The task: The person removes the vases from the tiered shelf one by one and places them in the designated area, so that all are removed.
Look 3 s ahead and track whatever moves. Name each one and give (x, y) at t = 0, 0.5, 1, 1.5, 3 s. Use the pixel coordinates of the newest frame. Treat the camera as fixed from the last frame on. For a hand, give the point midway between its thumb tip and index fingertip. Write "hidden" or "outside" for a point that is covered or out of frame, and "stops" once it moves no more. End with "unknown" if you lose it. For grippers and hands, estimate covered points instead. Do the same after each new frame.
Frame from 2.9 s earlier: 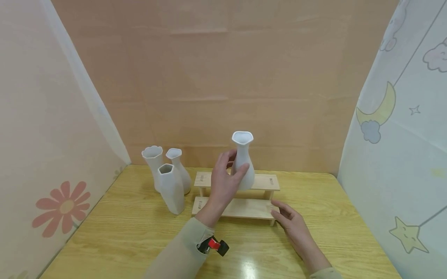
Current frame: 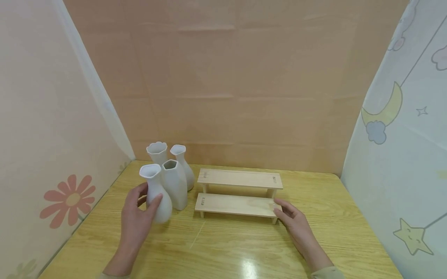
white ceramic vase with flared pentagonal rim: (157, 195) (151, 190) (150, 185) stops
left hand: (156, 192) (149, 186) (149, 183) (150, 182) (138, 174)

